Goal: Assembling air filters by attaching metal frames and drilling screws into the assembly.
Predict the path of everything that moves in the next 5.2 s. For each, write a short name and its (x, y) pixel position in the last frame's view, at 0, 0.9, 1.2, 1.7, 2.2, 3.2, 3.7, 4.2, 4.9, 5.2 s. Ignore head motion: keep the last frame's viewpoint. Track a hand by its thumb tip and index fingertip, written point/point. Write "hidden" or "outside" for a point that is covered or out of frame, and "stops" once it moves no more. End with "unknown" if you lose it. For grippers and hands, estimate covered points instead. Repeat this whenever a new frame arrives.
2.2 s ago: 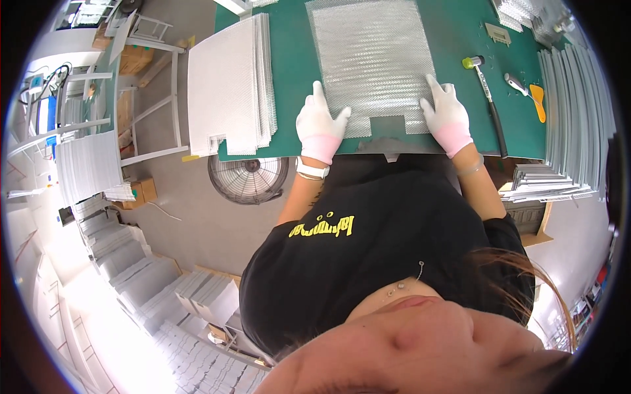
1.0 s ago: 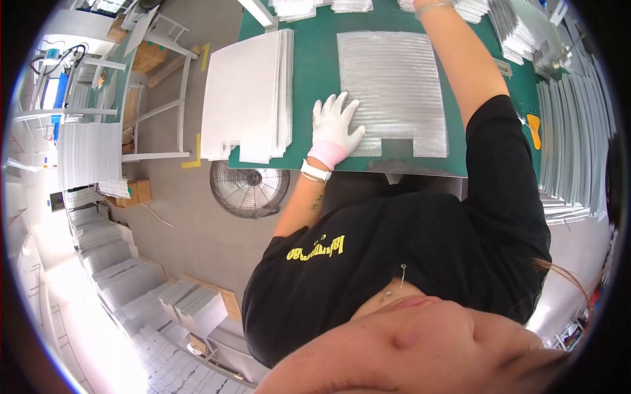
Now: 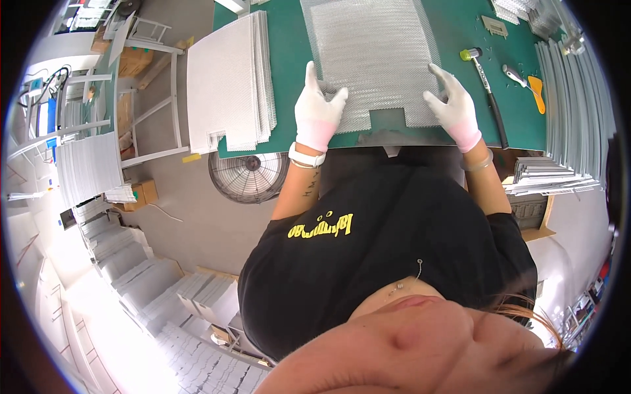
notched silver mesh stack: (375, 63) (375, 63) (375, 63) (375, 63) (375, 63) (374, 62) (375, 59) (379, 80) (382, 86) (382, 86)
coarse silver mesh sheet: hidden hidden hidden hidden (362, 18) (373, 58) (376, 57) (380, 80) hidden hidden
gray plastic latch: (495, 28) (495, 28) (495, 28) (495, 28) (495, 28) (495, 28) (495, 28) (462, 72) (393, 152) (394, 151)
left hand: (347, 92)/(309, 67) (347, 94)/(312, 67) (346, 93)/(337, 66) (383, 84)/(385, 64) (332, 79)/(305, 49) (357, 99)/(330, 71) (353, 97)/(327, 65) (372, 142)/(369, 117) (367, 144)/(373, 139) (370, 146)/(374, 144)
right hand: (429, 94)/(431, 65) (422, 98)/(426, 71) (516, 15)/(520, 2) unknown

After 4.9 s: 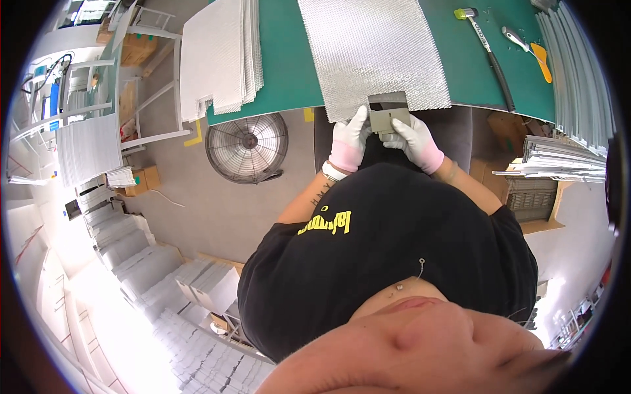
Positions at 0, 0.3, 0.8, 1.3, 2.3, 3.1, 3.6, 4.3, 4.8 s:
notched silver mesh stack: (375, 47) (375, 47) (375, 47) (377, 41) (397, 71) (387, 16) (387, 16) (387, 16) (375, 11)
gray plastic latch: (388, 114) (390, 113) (387, 116) (401, 107) (433, 131) (389, 54) (389, 54) (389, 54) (366, 50)
aluminum frame strip: hidden hidden hidden hidden hidden (505, 157) (401, 151) (457, 124) (453, 84)
left hand: (361, 108)/(368, 104) (365, 111)/(370, 110) (377, 113)/(387, 114) (385, 108)/(391, 105) (425, 117)/(439, 94) (445, 159)/(450, 147) (164, 131)/(189, 125) (385, 138)/(368, 98) (409, 47)/(423, 46)
right hand: (395, 119)/(384, 117) (392, 118)/(384, 114) (416, 102)/(409, 110) (392, 115)/(380, 128) (430, 112)/(421, 110) (433, 155)/(429, 146) (547, 158)/(541, 159) (455, 27)/(445, 38) (452, 101)/(457, 73)

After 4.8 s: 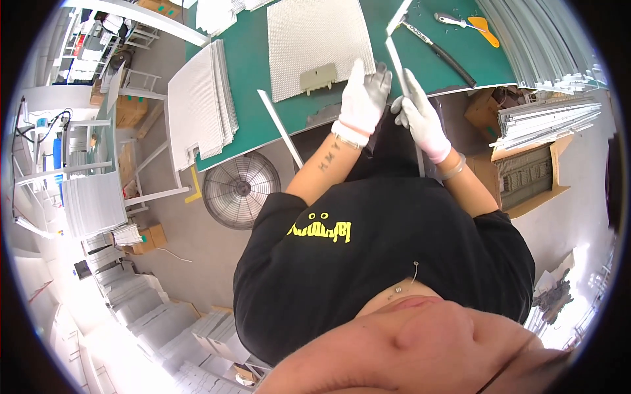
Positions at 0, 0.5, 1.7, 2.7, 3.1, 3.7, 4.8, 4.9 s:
notched silver mesh stack: (318, 41) (318, 29) (305, 35) (336, 20) (267, 25) outside outside outside
gray plastic latch: (318, 78) (324, 61) (326, 60) (359, 58) (310, 109) (277, 43) (315, 23) (314, 27)
aluminum frame strip: (402, 84) (397, 86) (429, 105) (443, 127) (417, 145) (337, 124) (336, 86) (337, 89)
left hand: (356, 65)/(369, 60) (370, 43)/(378, 44) (372, 80)/(369, 63) (301, 86)/(260, 62) (241, 147)/(233, 134) (196, 102)/(172, 84) (238, 46)/(225, 66) (234, 44)/(221, 66)
right hand: (404, 99)/(404, 73) (396, 95)/(396, 73) (370, 40)/(371, 39) (420, 45)/(406, 33) (386, 78)/(372, 50) outside outside outside

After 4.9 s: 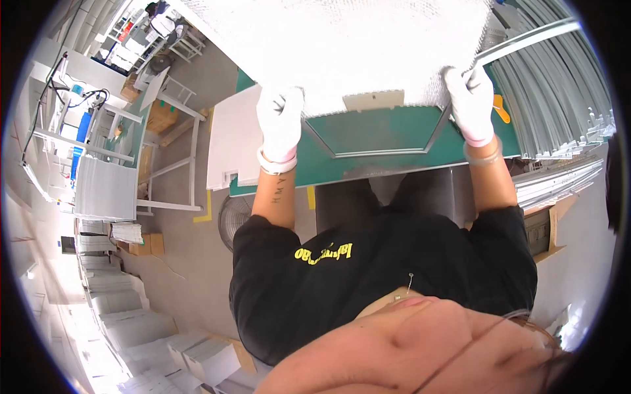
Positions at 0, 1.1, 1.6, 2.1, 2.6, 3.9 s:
notched silver mesh stack: (360, 39) (369, 78) (378, 101) (374, 103) (394, 207) (376, 113)
gray plastic latch: (374, 100) (377, 120) (378, 144) (370, 131) (375, 146) hidden
aluminum frame strip: (380, 153) (377, 148) (378, 148) (371, 133) (376, 137) (485, 67)
left hand: (304, 95)/(290, 110) (295, 92)/(284, 104) (329, 129)/(326, 123) (277, 104)/(275, 88) (347, 186)/(358, 162) (318, 139)/(307, 130)
right hand: (438, 71)/(453, 84) (456, 64)/(452, 62) (437, 117)/(438, 102) (473, 54)/(463, 47) (493, 246)/(487, 211) (475, 92)/(454, 81)

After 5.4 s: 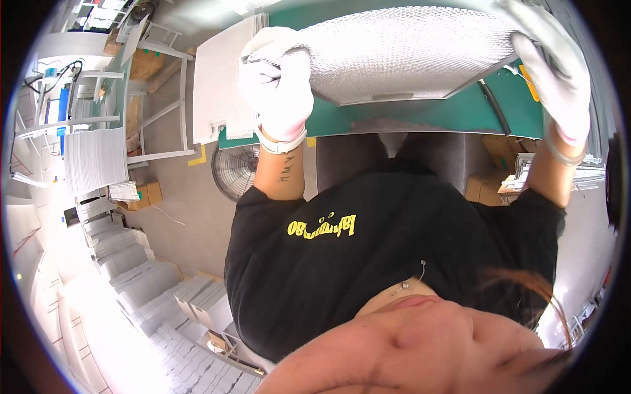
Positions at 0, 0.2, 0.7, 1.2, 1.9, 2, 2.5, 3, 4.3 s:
notched silver mesh stack: (399, 54) (399, 57) (388, 61) (381, 46) (382, 56) (380, 58) (383, 60) (403, 61) (385, 46)
gray plastic latch: (391, 97) (393, 103) (385, 117) (384, 107) (381, 115) (380, 113) (378, 115) (394, 107) (384, 96)
aluminum frame strip: (391, 100) (393, 108) (385, 122) (382, 113) (380, 120) (379, 118) (377, 120) (394, 111) (384, 102)
orange plastic scraper: (529, 84) (529, 84) (529, 84) (529, 84) (529, 84) (529, 84) (529, 84) (529, 84) (540, 70)
left hand: (294, 50)/(292, 44) (300, 50)/(292, 52) (302, 20)/(235, 10) (283, 15)/(260, 8) (267, 26)/(242, 13) (269, 30)/(245, 16) (264, 35)/(247, 20) (282, 51)/(267, 40) (263, 9)/outside
right hand: (523, 29)/outside (500, 51)/(487, 19) (459, 16)/outside (441, 7)/outside (360, 7)/outside (369, 15)/outside (356, 18)/(304, 4) (557, 18)/(552, 10) (543, 75)/(543, 63)

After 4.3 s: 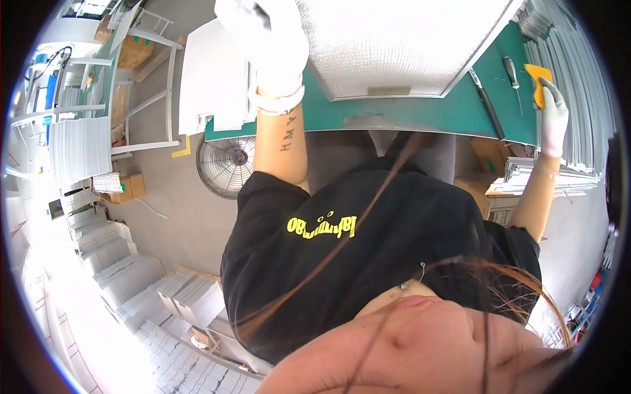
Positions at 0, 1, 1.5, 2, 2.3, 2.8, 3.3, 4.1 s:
notched silver mesh stack: (394, 41) (375, 46) (377, 48) (369, 54) (370, 53) (357, 51) (353, 48) (376, 143)
gray plastic latch: (388, 92) hidden hidden hidden hidden hidden (340, 84) (380, 98)
aluminum frame strip: (388, 98) (435, 45) (436, 45) (433, 55) (429, 55) (414, 50) (395, 55) (377, 195)
orange plastic scraper: (538, 81) (349, 89) (330, 100) (373, 98) (354, 101) (354, 98) (352, 107) (517, 116)
left hand: outside outside outside outside outside outside (305, 3)/outside (259, 169)/(276, 128)
right hand: (542, 86)/(542, 74) (355, 93)/(359, 87) (345, 99)/(346, 95) (376, 102)/(375, 94) (360, 105)/(357, 97) (357, 102)/(356, 95) (363, 110)/(357, 103) (524, 109)/(517, 105)

